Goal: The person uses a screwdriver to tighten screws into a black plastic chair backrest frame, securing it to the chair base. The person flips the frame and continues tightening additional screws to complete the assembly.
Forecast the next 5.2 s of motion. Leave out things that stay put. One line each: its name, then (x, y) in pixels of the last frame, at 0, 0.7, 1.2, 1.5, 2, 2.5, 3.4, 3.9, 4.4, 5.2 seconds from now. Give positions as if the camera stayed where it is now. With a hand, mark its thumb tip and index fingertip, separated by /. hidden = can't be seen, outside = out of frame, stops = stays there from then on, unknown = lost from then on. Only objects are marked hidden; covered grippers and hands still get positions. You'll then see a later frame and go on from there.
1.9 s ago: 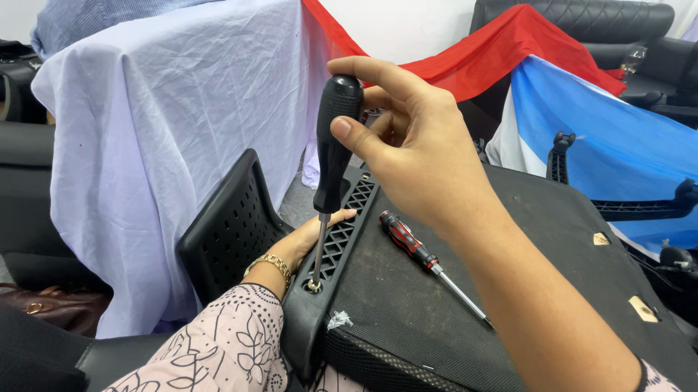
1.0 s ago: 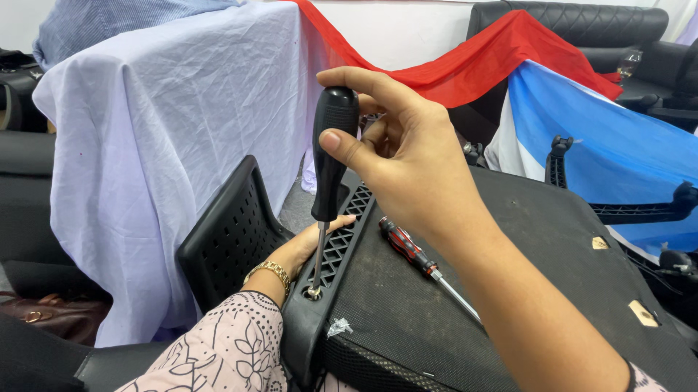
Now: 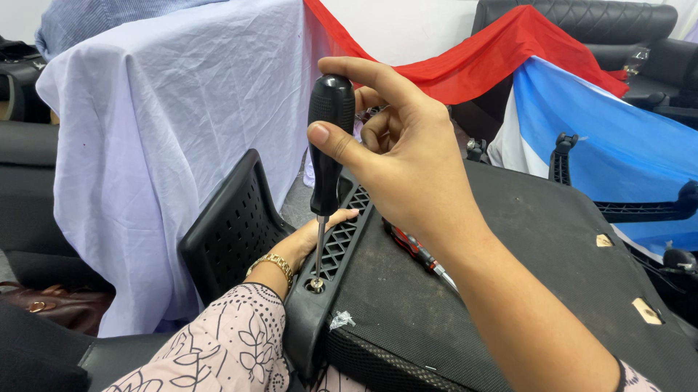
black-handled screwdriver: (326, 174) (315, 178) (307, 178) (312, 178) (323, 172) (328, 170) (326, 172) (323, 170) stops
right hand: (312, 140)/(321, 70) (311, 142)/(307, 67) (302, 150)/(294, 74) (294, 154)/(301, 76) (312, 141)/(316, 69) (327, 128)/(326, 62) (320, 135)/(324, 63) (318, 136)/(321, 61) (309, 139)/(313, 67) (315, 126)/(318, 57)

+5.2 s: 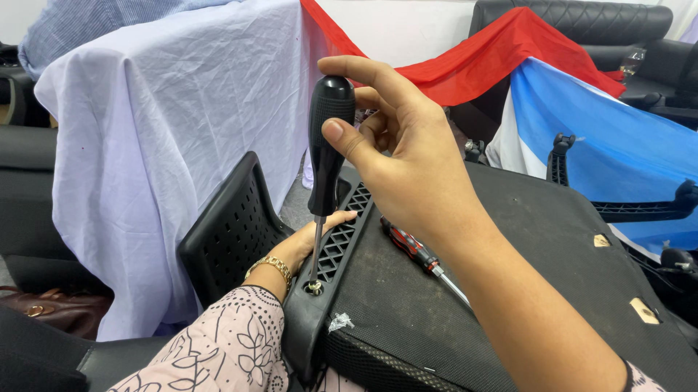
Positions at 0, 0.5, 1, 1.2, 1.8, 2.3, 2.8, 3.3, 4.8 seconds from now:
black-handled screwdriver: (326, 175) (332, 175) (342, 185) (347, 186) (344, 180) (329, 182) (326, 180) (330, 179) (325, 183)
right hand: (320, 134)/(323, 66) (320, 138)/(327, 75) (312, 143)/(345, 88) (329, 140)/(363, 91) (334, 134)/(362, 86) (316, 147)/(337, 81) (321, 142)/(328, 75) (330, 135)/(334, 71) (311, 140)/(328, 75)

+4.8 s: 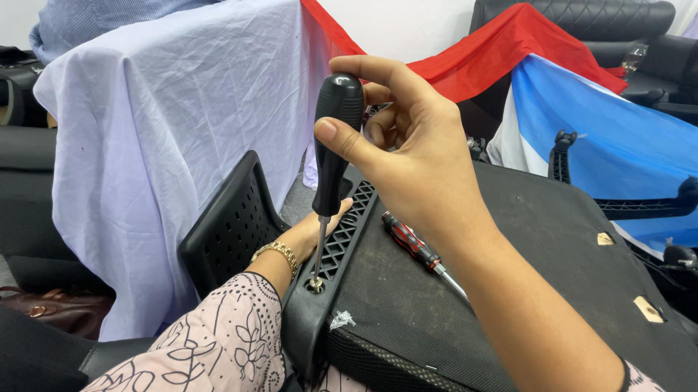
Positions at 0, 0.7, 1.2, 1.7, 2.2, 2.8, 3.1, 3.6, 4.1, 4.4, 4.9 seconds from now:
black-handled screwdriver: (332, 174) (335, 170) (328, 170) (327, 173) (326, 172) (326, 169) (325, 165) (321, 169) (362, 159) (432, 226) (430, 243)
metal screw: (315, 283) (315, 283) (315, 283) (315, 283) (315, 283) (315, 283) (315, 283) (315, 283) (315, 283) (315, 283) (327, 266)
left hand: (349, 204)/(341, 214) (348, 204)/(337, 210) (350, 205)/(337, 210) (352, 203)/(337, 206) (352, 201)/(337, 204) (350, 203)/(338, 205) (350, 204)/(339, 205) (348, 205)/(339, 206) (349, 203)/(342, 203) (328, 220)/(335, 210) (307, 277)/(317, 260)
right hand: (318, 132)/(334, 67) (326, 135)/(328, 64) (319, 136)/(321, 64) (316, 138)/(318, 61) (318, 138)/(320, 70) (321, 133)/(321, 68) (314, 133)/(317, 65) (324, 131)/(321, 67) (389, 104)/(400, 59) (455, 154)/(450, 142) (454, 180)/(446, 170)

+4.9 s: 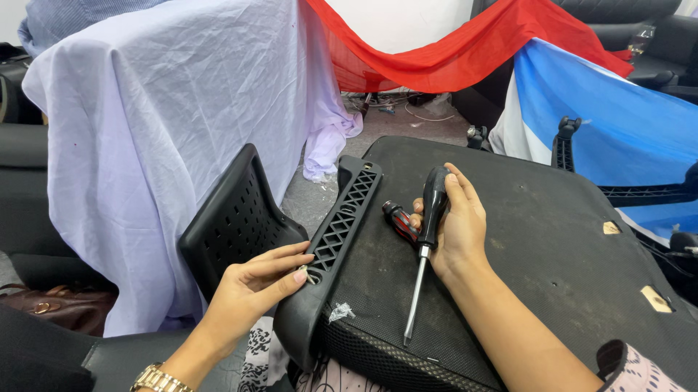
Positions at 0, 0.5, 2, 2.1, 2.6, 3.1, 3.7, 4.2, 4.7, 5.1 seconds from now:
black-handled screwdriver: (426, 242) (426, 243) (444, 274) (444, 274) (444, 274) (444, 274) (518, 294) (587, 254) (558, 282) (539, 286)
red and black screwdriver: (417, 237) (417, 237) (417, 237) (417, 237) (417, 237) (417, 237) (496, 255) (578, 205) (516, 232) (498, 237)
black plastic chair armrest frame: (328, 252) (328, 252) (324, 234) (322, 233) (277, 239) (228, 211) (306, 87) (407, 227) (371, 264) (371, 264)
metal screw: (309, 274) (311, 259) (383, 186) (380, 204) (393, 241) (441, 235) (485, 214) (609, 158) (493, 197) (473, 198)
black chair seat cushion: (495, 272) (495, 272) (495, 272) (495, 272) (495, 272) (495, 272) (495, 272) (495, 272) (456, 293) (443, 287)
left hand: (300, 277)/(311, 259) (304, 257)/(308, 255) (387, 202)/(343, 172) (380, 232)/(321, 172) (314, 232)/(291, 222) (246, 182)/(225, 164) (240, 46)/(237, 54) (345, 183)/(347, 195) (309, 219)/(310, 242) (288, 256)/(290, 283)
right hand: (453, 176)/(445, 165) (454, 176)/(445, 163) (382, 195)/(384, 194) (383, 215)/(387, 209) (395, 245)/(399, 231) (439, 236)/(444, 225) (481, 219)/(484, 211) (585, 156)/(595, 150) (486, 205)/(485, 194) (466, 209)/(462, 201)

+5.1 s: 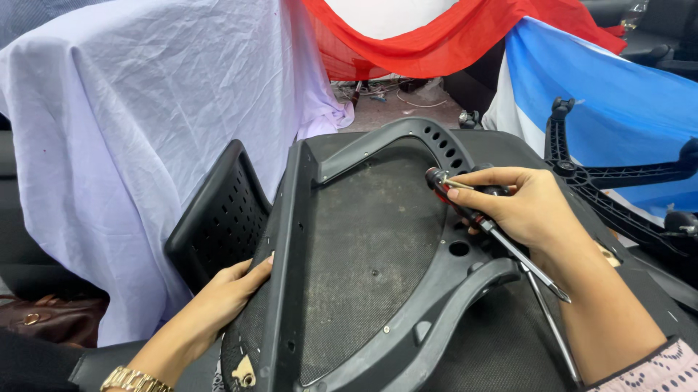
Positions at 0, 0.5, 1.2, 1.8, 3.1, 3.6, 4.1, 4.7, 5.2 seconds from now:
black-handled screwdriver: (528, 272) (500, 264) (477, 257) (488, 217) hidden (499, 228) stops
red and black screwdriver: (486, 223) (447, 221) (430, 214) (389, 215) (381, 197) (393, 121) (413, 108) (498, 97) (492, 138)
black plastic chair armrest frame: (382, 261) (382, 261) (382, 261) (382, 261) (382, 261) (353, 256) (349, 249) (364, 248) (359, 255)
metal screw: (458, 184) (410, 194) hidden hidden hidden (314, 216) stops
left hand: (273, 254)/(279, 281) (274, 150)/(265, 132) (361, 249)/(362, 220) (386, 232)/(351, 225) (385, 176)/(369, 183) (274, 225)/(275, 223) (293, 154)/(278, 150) (454, 238)/(421, 218) (321, 178)/(321, 158)
right hand: (453, 196)/(449, 188) (410, 205)/(409, 188) (401, 200)/(392, 185) (443, 146)/(442, 104) (388, 140)/(385, 159) (438, 109)/(458, 95) (441, 96)/(484, 79) (550, 41)/(554, 48) (507, 68)/(497, 86)

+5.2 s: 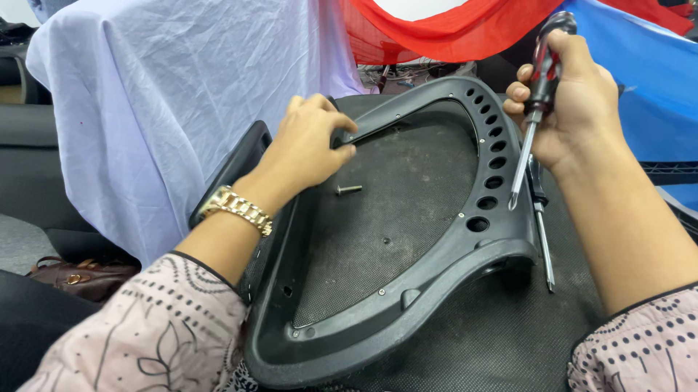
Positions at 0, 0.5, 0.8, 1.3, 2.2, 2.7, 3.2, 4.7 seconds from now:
red and black screwdriver: (536, 111) (539, 143) (493, 126) (476, 153) (459, 132) (464, 135) (496, 137) outside
metal screw: (349, 189) (361, 188) (311, 135) (349, 171) (408, 228) (408, 235) (416, 233) hidden
left hand: (353, 150)/(353, 130) (357, 197)/(350, 193) (314, 144)/(327, 146) (312, 175)/(303, 206) (400, 229)/(405, 227) (384, 247)/(392, 224) (408, 236)/(401, 228) (625, 196)/(606, 196)
right hand: (557, 33)/(544, 54) (511, 91)/(526, 85) (529, 44)/(508, 64) (451, 80)/(466, 86) (501, 46)/(472, 67) (501, 46)/(475, 73) (517, 63)/(482, 85) (647, 217)/(659, 232)

